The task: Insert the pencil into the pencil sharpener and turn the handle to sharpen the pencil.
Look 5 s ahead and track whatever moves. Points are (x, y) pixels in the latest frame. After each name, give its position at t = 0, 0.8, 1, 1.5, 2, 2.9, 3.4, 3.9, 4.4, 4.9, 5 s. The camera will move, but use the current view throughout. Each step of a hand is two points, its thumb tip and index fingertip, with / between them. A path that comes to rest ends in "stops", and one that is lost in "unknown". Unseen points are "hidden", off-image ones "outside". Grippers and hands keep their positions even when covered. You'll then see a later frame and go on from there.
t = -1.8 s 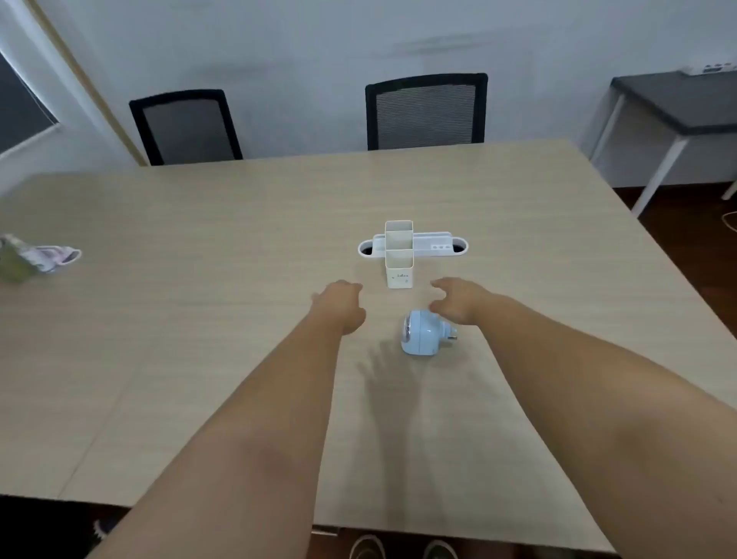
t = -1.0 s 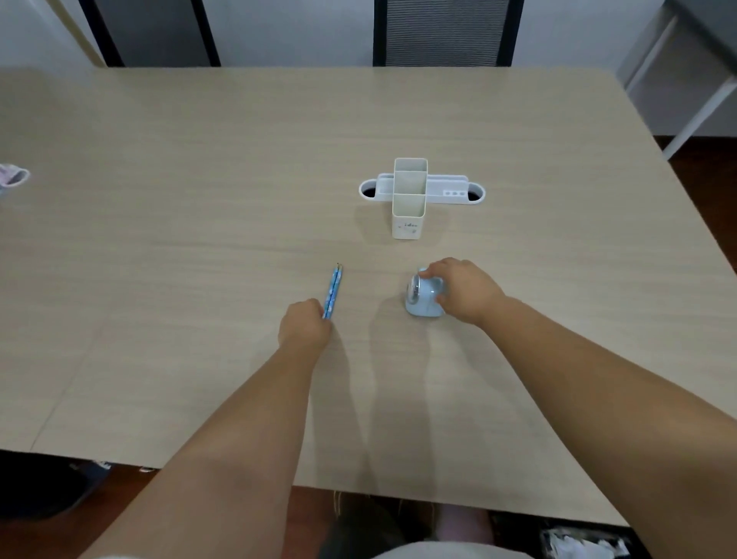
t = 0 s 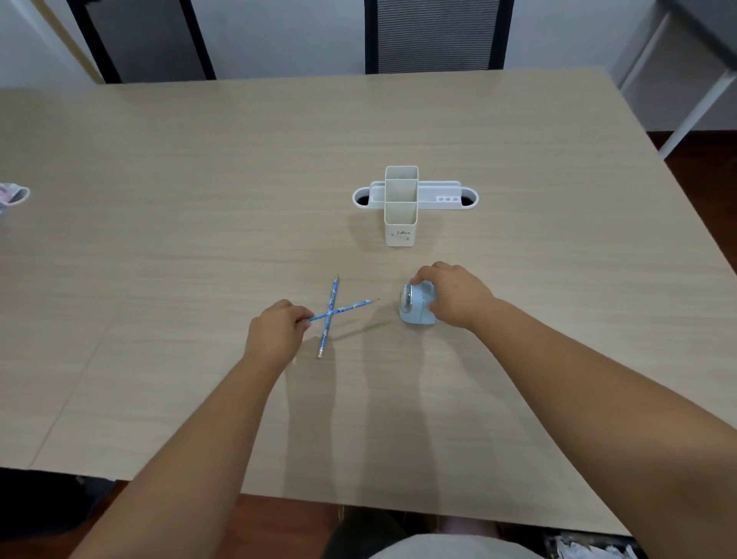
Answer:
blue patterned pencil: (337, 311) (366, 292) (369, 291) (380, 296) (372, 296) stops
light blue crank pencil sharpener: (419, 302) (421, 302) (420, 302) (420, 302) (434, 297) stops
left hand: (303, 320)/(310, 316) (345, 290)/(352, 289) (345, 288)/(351, 287) (361, 294)/(366, 292) (443, 328)/(426, 258) (433, 324)/(430, 281) stops
right hand: (438, 301)/(414, 281) (438, 301)/(415, 280) (435, 302)/(414, 280) (435, 301)/(414, 279) (471, 307)/(466, 288) (468, 315)/(467, 318) (462, 326)/(465, 327) (460, 312)/(465, 316) (462, 310)/(464, 312) (461, 321)/(467, 324) (467, 326)/(474, 330)

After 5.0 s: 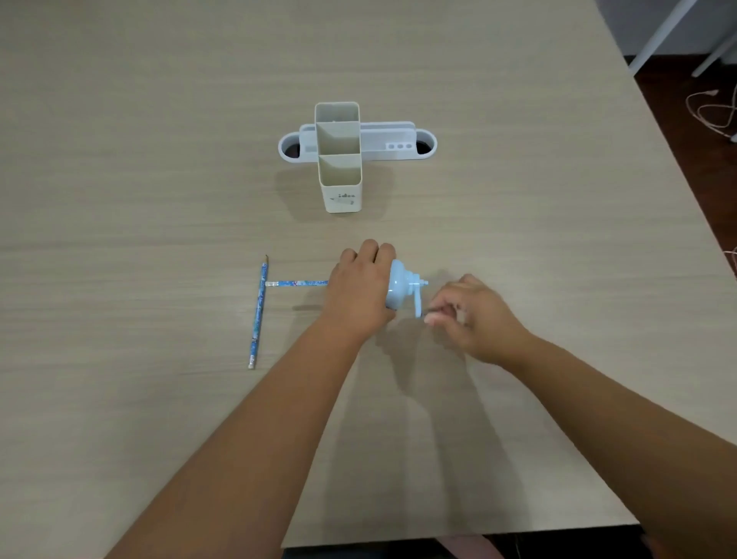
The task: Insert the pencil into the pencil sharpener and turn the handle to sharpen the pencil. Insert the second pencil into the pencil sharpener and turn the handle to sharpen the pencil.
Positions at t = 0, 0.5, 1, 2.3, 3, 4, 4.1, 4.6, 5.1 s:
blue patterned pencil: (312, 282) (312, 282) (312, 282) (312, 282) (339, 280) (264, 280) (257, 284) (236, 307) (237, 314)
blue patterned pencil: (259, 312) (259, 312) (259, 312) (259, 312) (259, 312) (259, 312) (259, 312) (259, 312) (274, 310)
light blue crank pencil sharpener: (394, 285) (396, 283) (397, 279) (398, 282) (377, 288) stops
left hand: (388, 309)/(385, 263) (390, 310)/(387, 263) (389, 307)/(386, 261) (398, 315)/(399, 242) (335, 279)/(341, 272) (247, 290)/(257, 283) (244, 300)/(251, 289) (244, 315)/(248, 318) (275, 311)/(262, 301)
right hand: (430, 319)/(438, 322) (432, 282)/(443, 287) (432, 284)/(441, 285) (421, 309)/(422, 295) (376, 291)/(363, 260) stops

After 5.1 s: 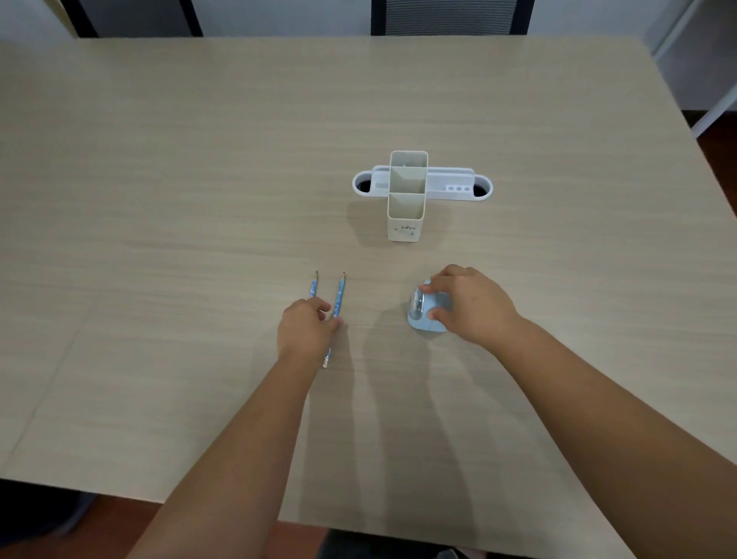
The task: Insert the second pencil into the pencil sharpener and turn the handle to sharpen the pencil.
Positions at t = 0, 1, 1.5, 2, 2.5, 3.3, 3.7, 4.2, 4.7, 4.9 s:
blue patterned pencil: (335, 319) (366, 310) (366, 300) (386, 303) (396, 307) (382, 301) stops
light blue crank pencil sharpener: (430, 309) (432, 313) (432, 315) (433, 316) (438, 314) (454, 311) (451, 308) (449, 312) stops
left hand: (338, 319)/(328, 309) (344, 312)/(362, 309) (346, 295)/(363, 292) (370, 301)/(386, 299) (388, 306)/(403, 298) (447, 339)/(446, 290) stops
right hand: (432, 311)/(422, 287) (433, 317)/(424, 291) (433, 319)/(424, 293) (433, 319)/(425, 292) (433, 324)/(430, 275) (480, 346)/(480, 342) (475, 304)/(476, 305) (471, 327)/(478, 329) (472, 342)/(474, 344) (483, 295)/(485, 294)

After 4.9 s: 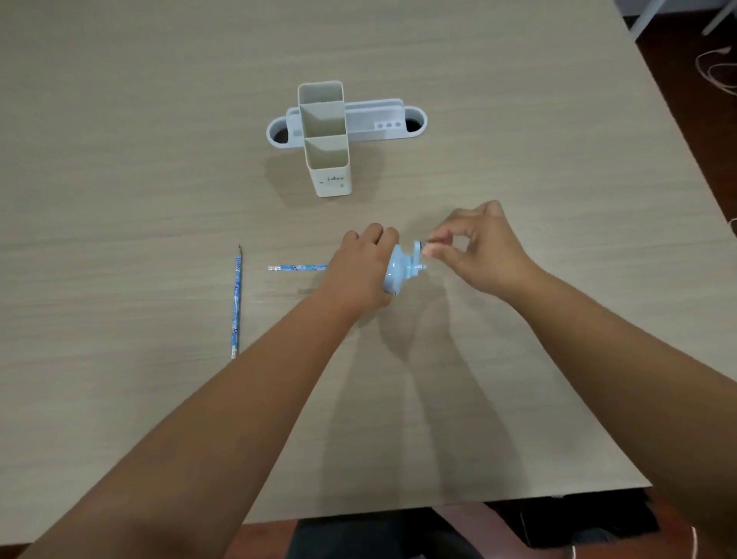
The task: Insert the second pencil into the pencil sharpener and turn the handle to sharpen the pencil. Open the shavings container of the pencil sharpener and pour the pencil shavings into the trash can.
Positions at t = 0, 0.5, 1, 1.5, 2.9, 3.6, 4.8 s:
blue patterned pencil: (313, 267) (313, 267) (313, 267) (313, 267) (337, 273) (246, 290) (245, 306)
light blue crank pencil sharpener: (395, 270) (393, 269) (396, 268) (396, 266) (378, 276) stops
left hand: (389, 294)/(388, 246) (391, 294)/(389, 247) (392, 291)/(388, 247) (393, 292)/(387, 247) (324, 273)/(324, 275) (241, 317)/(244, 313) (308, 274)/(300, 253)
right hand: (422, 244)/(424, 242) (423, 235)/(425, 233) (418, 242)/(421, 241) (419, 254)/(421, 252) (371, 286)/(354, 252) (371, 280)/(354, 251) (409, 295)/(403, 278)

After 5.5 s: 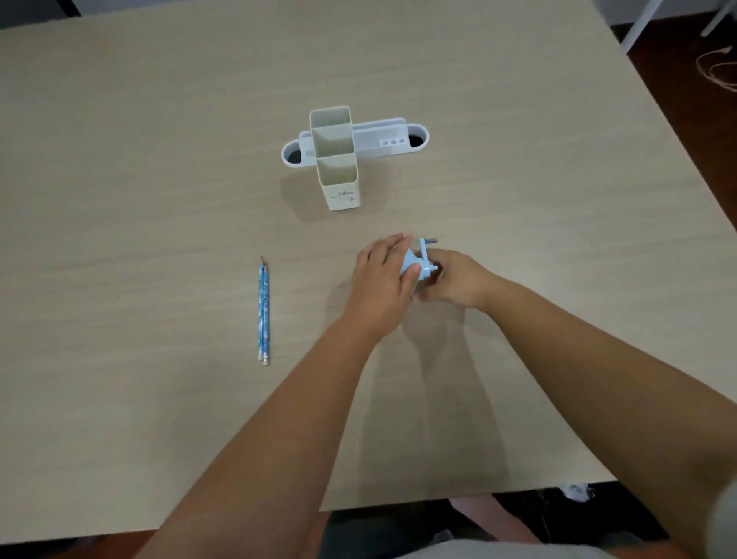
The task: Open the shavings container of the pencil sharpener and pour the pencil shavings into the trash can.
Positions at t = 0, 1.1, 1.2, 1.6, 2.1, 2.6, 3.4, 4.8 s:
light blue crank pencil sharpener: (411, 267) (378, 271) stops
translucent blue shavings drawer: hidden (551, 329) (592, 354) outside outside outside (722, 551) outside
left hand: (414, 263)/(406, 238) (540, 356)/(548, 288) (576, 371)/(591, 310) (729, 494)/outside outside (718, 505)/outside (719, 506)/outside outside
right hand: (417, 299)/(407, 274) (559, 366)/(566, 312) (600, 394)/(611, 337) outside outside outside outside/(719, 557) outside

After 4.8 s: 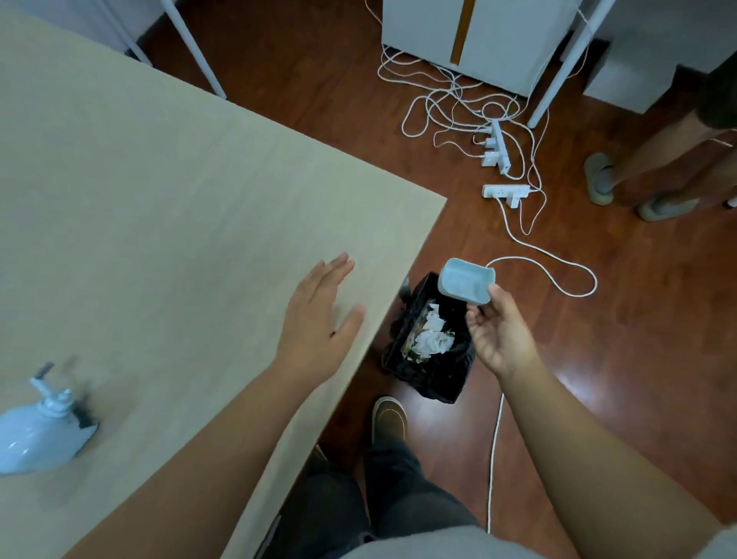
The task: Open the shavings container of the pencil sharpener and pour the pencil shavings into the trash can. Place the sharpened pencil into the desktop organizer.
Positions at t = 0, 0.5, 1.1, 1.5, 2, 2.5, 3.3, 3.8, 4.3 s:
light blue crank pencil sharpener: (40, 436) (40, 436) (61, 422) (45, 432) (29, 443) stops
translucent blue shavings drawer: (466, 281) (228, 325) (78, 405) hidden hidden hidden hidden hidden hidden
left hand: (358, 305)/(350, 263) (79, 405)/(66, 369) (13, 470)/(2, 435) (14, 472)/outside outside outside outside outside outside
right hand: (488, 286)/(484, 287) (246, 313)/(250, 309) (85, 393)/(89, 385) (47, 387)/(57, 427) (8, 484)/outside outside outside outside outside

